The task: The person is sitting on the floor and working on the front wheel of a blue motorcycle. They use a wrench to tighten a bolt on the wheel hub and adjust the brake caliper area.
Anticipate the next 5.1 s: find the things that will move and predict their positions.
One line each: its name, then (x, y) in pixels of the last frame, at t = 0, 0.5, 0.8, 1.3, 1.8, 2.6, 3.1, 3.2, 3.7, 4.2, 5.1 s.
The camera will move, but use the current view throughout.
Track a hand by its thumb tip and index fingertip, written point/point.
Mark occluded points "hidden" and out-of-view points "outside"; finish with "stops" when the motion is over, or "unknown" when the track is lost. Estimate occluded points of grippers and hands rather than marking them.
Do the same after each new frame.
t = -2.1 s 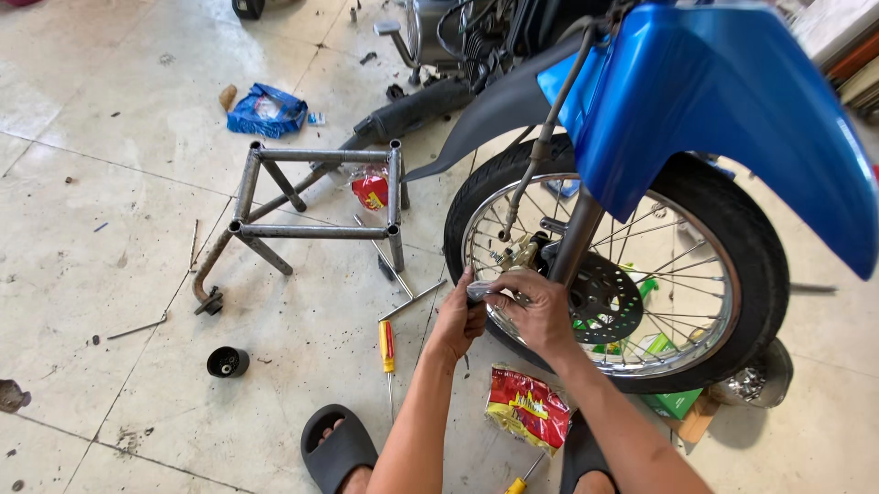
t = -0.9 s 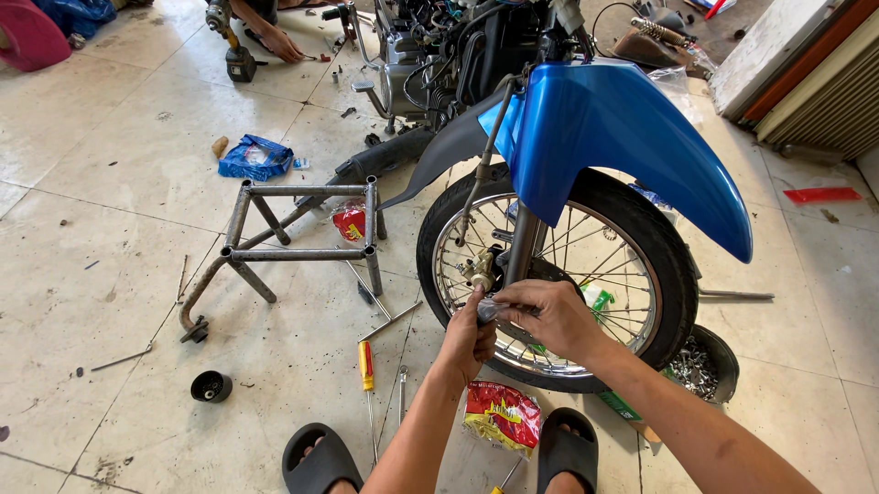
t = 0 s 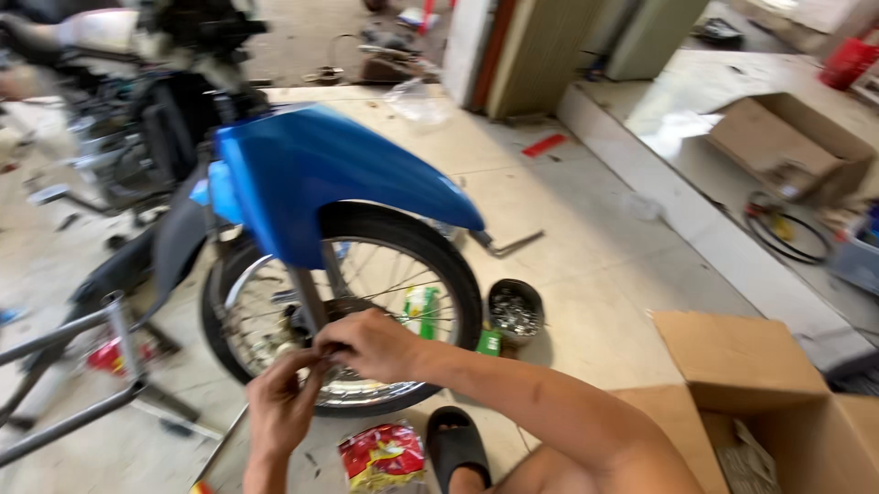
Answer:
small clear plastic bag: (327, 357) (389, 340) (529, 319) hidden hidden hidden hidden hidden hidden hidden hidden
left hand: (328, 365)/(326, 359) (377, 353)/(376, 346) (330, 362)/(332, 335) (291, 350)/(334, 323) (280, 344)/(288, 334) (299, 333)/(294, 310) (307, 329)/(301, 315) (304, 329)/(303, 319) (302, 325)/(298, 321) (292, 326)/(297, 322) (284, 335)/(299, 317)
right hand: (329, 357)/(316, 351) (403, 342)/(394, 339) (530, 316)/(517, 307) (364, 369)/(351, 364) (328, 374)/(320, 360) (342, 297)/(331, 290) (340, 295)/(322, 288) (337, 293)/(321, 291) (324, 292)/(307, 292) (332, 291)/(306, 289) (322, 289)/(302, 288)

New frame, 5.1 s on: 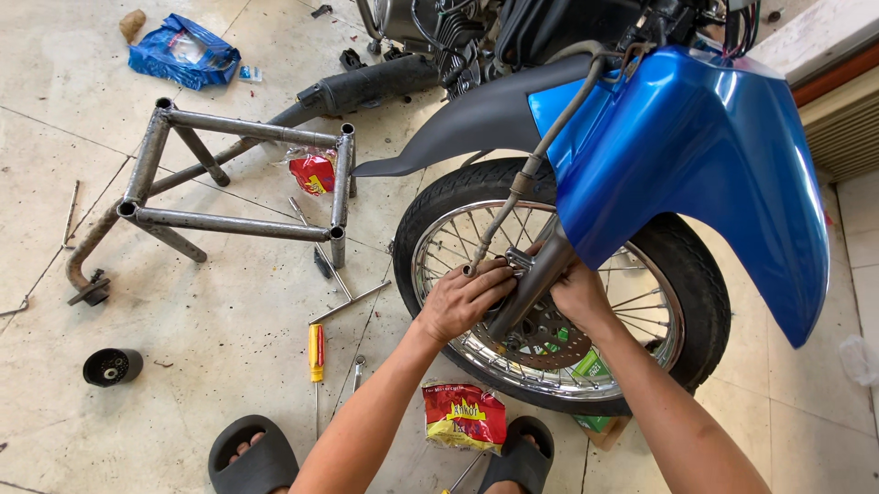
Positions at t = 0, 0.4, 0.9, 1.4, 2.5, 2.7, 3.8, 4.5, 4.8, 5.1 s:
left hand: (496, 294)/(515, 283) (505, 295)/(515, 283) (506, 291)/(514, 282) (505, 284)/(504, 283) (499, 285)/(505, 282) (501, 287)/(511, 283) (496, 293)/(512, 285) (494, 291)/(512, 286) (483, 283)/(499, 275) (479, 280)/(478, 258)

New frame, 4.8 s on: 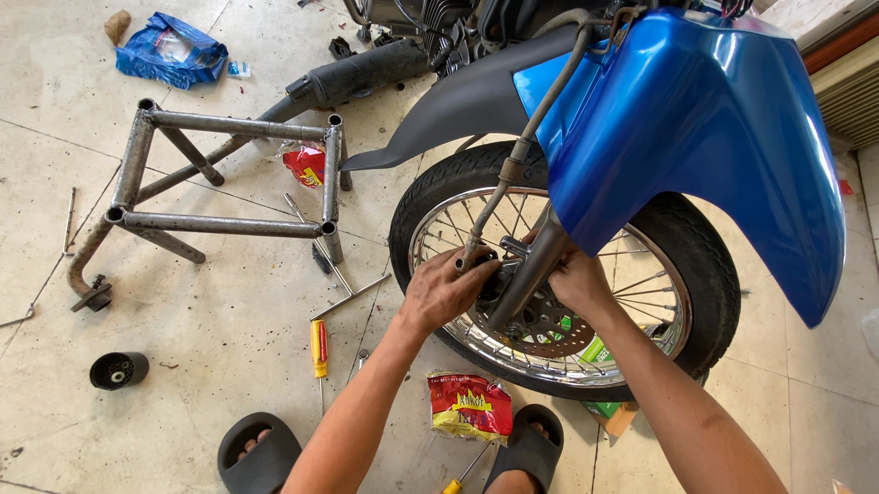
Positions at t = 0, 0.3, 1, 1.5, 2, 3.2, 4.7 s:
left hand: (482, 273)/(498, 263) (479, 269)/(475, 247) (487, 277)/(509, 256) (504, 285)/(512, 257) stops
right hand: (539, 248)/(522, 238) (542, 251)/(523, 238) (555, 261)/(558, 261) (549, 258)/(545, 258) (556, 269)/(548, 265) (545, 285)/(535, 271) (555, 284)/(544, 265)

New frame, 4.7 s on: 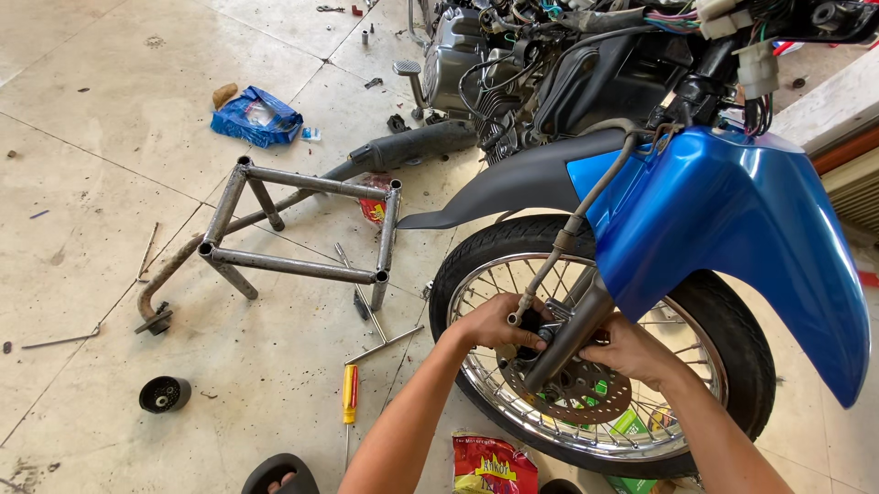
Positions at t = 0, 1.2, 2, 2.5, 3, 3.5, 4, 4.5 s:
left hand: (545, 348)/(548, 315) (538, 333)/(550, 314) (535, 329)/(544, 316) (536, 324)/(549, 315) (539, 323)/(547, 310) (539, 325)/(546, 314) (537, 323)/(543, 314) (535, 332)/(543, 313)
right hand: (585, 350)/(574, 330) (577, 361)/(569, 328) (573, 361)/(569, 322) (568, 361)/(562, 332) (566, 361)/(560, 334) (560, 360)/(558, 335) (560, 363)/(561, 337) (554, 362)/(554, 338)

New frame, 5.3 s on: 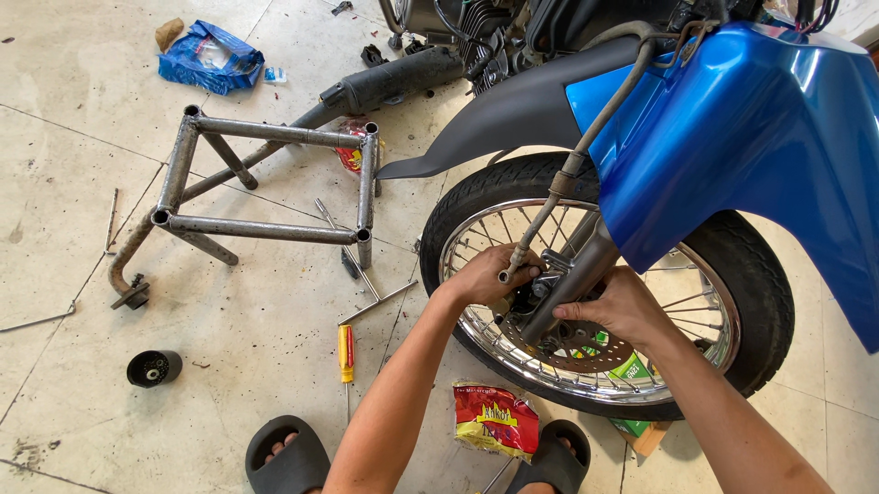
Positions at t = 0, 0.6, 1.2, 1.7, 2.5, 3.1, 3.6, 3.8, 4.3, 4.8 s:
left hand: (537, 270)/(540, 270) (531, 279)/(537, 273) (535, 284)/(543, 271) (536, 280)/(542, 272) (535, 282)/(542, 273) (533, 297)/(543, 277) (542, 310)/(542, 275) stops

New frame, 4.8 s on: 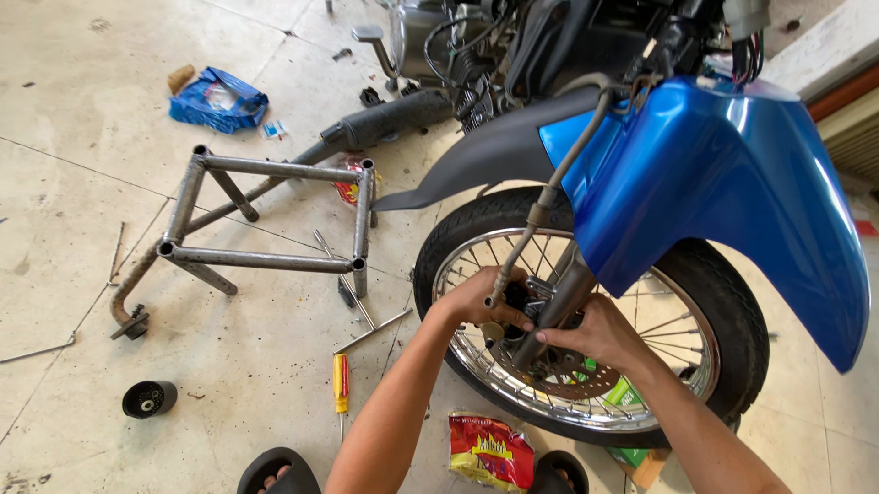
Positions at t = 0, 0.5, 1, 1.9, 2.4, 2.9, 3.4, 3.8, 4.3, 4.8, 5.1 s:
left hand: (529, 331)/(528, 294) (534, 333)/(528, 294) (533, 330)/(528, 289) (533, 331)/(529, 293) (531, 328)/(534, 293) (530, 325)/(532, 288) (519, 305)/(526, 292) (517, 309)/(529, 294) (515, 323)/(524, 297) (531, 328)/(537, 283) (532, 330)/(545, 282)

